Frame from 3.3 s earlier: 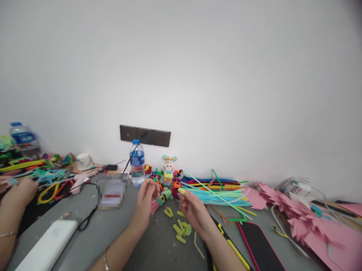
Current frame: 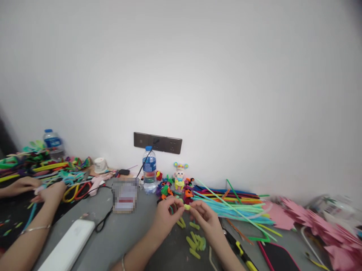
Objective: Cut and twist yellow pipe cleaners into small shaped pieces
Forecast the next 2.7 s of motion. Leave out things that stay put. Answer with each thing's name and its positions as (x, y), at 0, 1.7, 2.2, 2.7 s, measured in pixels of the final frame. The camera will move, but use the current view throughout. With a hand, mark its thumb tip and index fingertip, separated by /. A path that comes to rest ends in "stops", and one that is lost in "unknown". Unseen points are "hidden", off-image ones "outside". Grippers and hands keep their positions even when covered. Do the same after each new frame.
pink hot glue gun: (97, 183) (99, 178) (99, 162) (183, 185)
right hand: (190, 208)/(191, 209) (87, 193)/(90, 189) (97, 180)/(97, 173) (181, 205)/(177, 210)

